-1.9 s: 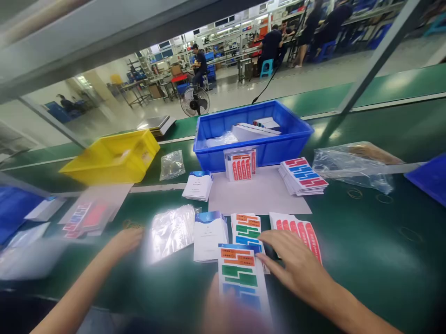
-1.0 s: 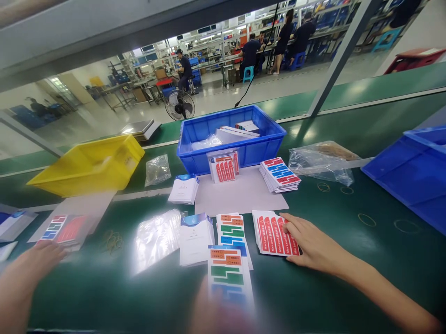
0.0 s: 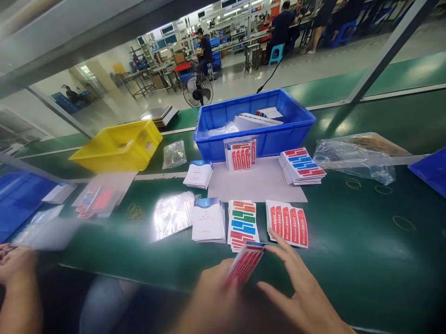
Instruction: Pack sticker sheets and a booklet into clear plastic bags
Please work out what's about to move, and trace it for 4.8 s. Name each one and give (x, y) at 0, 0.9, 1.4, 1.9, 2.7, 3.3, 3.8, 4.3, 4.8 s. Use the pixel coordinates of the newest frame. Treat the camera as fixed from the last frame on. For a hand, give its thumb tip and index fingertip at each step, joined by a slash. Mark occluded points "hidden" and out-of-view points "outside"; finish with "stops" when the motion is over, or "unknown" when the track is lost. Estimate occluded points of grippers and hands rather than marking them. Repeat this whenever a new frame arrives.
red sticker sheet set: (244, 264) (262, 265) (259, 265) (257, 265) (251, 278) (257, 283) stops
clear plastic bag: (174, 214) (174, 214) (172, 213) (172, 210) (239, 263) (241, 260) (243, 255) (243, 252) (245, 252)
left hand: (239, 277)/(245, 265) (188, 217)/(186, 222) (185, 222)/(185, 226) (173, 222)/(176, 222) (245, 278)/(251, 287) (252, 276)/(249, 286) (249, 280)/(254, 290) stops
right hand: (261, 276)/(261, 247) (264, 269)/(259, 268) unknown

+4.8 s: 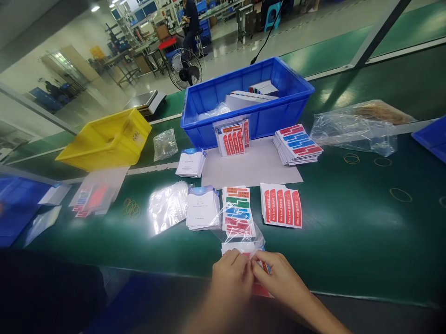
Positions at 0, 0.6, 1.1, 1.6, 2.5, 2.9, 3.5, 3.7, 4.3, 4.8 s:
red sticker sheet set: (249, 265) (253, 266) (274, 261) (273, 269) (271, 285) (271, 282) (268, 282) (262, 279) (218, 280) (223, 279)
clear plastic bag: (239, 238) (228, 254) (204, 256) (158, 272) (213, 262) (213, 262) (216, 256) (212, 255) (218, 281) (223, 279)
left hand: (245, 262)/(249, 271) (247, 276)/(252, 282) (194, 261)/(196, 276) (164, 280)/(166, 289) (240, 268)/(246, 279) (240, 266)/(246, 274) (245, 266)/(249, 273) (238, 264)/(242, 273) (215, 265)/(219, 281) (212, 274)/(215, 292)
right hand: (253, 262)/(259, 277) (258, 263)/(262, 277) (289, 276)/(287, 253) unknown

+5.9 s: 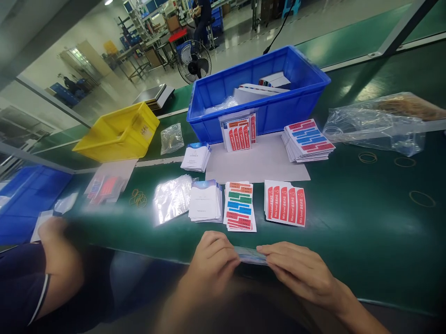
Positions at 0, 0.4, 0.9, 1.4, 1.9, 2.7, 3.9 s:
red sticker sheet set: (249, 256) (250, 256) (246, 176) (240, 167) stops
clear plastic bag: (249, 256) (250, 256) (246, 176) (240, 167) stops
white and blue booklet: (204, 200) (204, 200) (205, 200) (204, 206) (200, 221) (205, 231) hidden
multicolor sticker sheet: (240, 206) (240, 206) (240, 206) (240, 206) (240, 206) (236, 235) (248, 247)
left hand: (236, 256)/(240, 264) (252, 258)/(257, 263) (213, 222)/(203, 195) (194, 228)/(202, 214) (191, 237)/(189, 226) (194, 235)/(197, 224) (239, 244)/(240, 232)
right hand: (274, 263)/(263, 264) (262, 260)/(249, 262) (248, 151)/(246, 156) (244, 172)/(241, 159) (251, 188)/(254, 190) (251, 199)/(255, 207) (302, 228)/(306, 214)

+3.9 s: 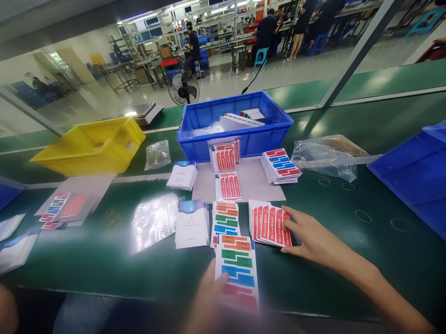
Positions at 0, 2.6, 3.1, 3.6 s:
red sticker sheet set: (228, 186) (224, 157) stops
clear plastic bag: (228, 186) (224, 157) stops
red sticker sheet set: (273, 225) hidden (247, 287) (248, 280)
right hand: (283, 247)/(285, 232) (227, 167)/(231, 164) (270, 282)/(261, 257) (251, 282)/(245, 268)

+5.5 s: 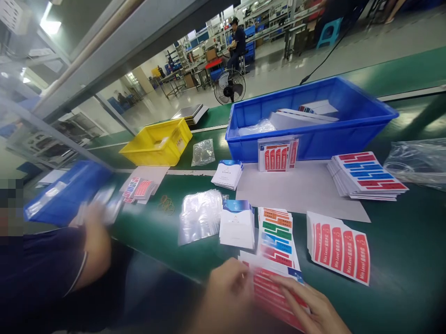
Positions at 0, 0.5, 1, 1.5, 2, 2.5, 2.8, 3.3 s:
red sticker sheet set: (273, 288) (283, 304) (288, 308) (283, 309) (288, 304) (331, 319) (348, 331) outside
clear plastic bag: (240, 264) (273, 268) (268, 270) (267, 276) (264, 287) (187, 266) (234, 281) (257, 287)
left hand: (250, 276)/(254, 285) (270, 294)/(277, 304) (279, 298)/(279, 311) (260, 283)/(265, 300) (272, 301)/(277, 319) (185, 282)/(187, 295) (241, 294)/(247, 310) (281, 307)/(287, 324)
right hand: (281, 296)/(269, 277) (280, 298)/(271, 295) (286, 295)/(283, 310) (285, 301)/(285, 320) (291, 295)/(289, 311) outside/(321, 303) (349, 333)/(328, 313) outside

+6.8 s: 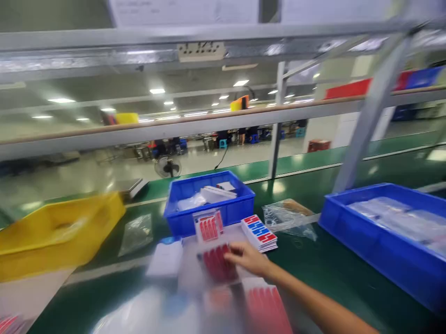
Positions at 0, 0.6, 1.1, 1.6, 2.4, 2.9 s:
red sticker sheet set: (217, 263) (202, 229) stops
clear plastic bag: (217, 263) (202, 229) stops
multicolor sticker sheet: (215, 322) (215, 322) (215, 322) (215, 322) (218, 333) outside
right hand: (219, 257)/(217, 251) outside/(170, 315) outside (224, 301)/(223, 300) (224, 301)/(222, 300) outside

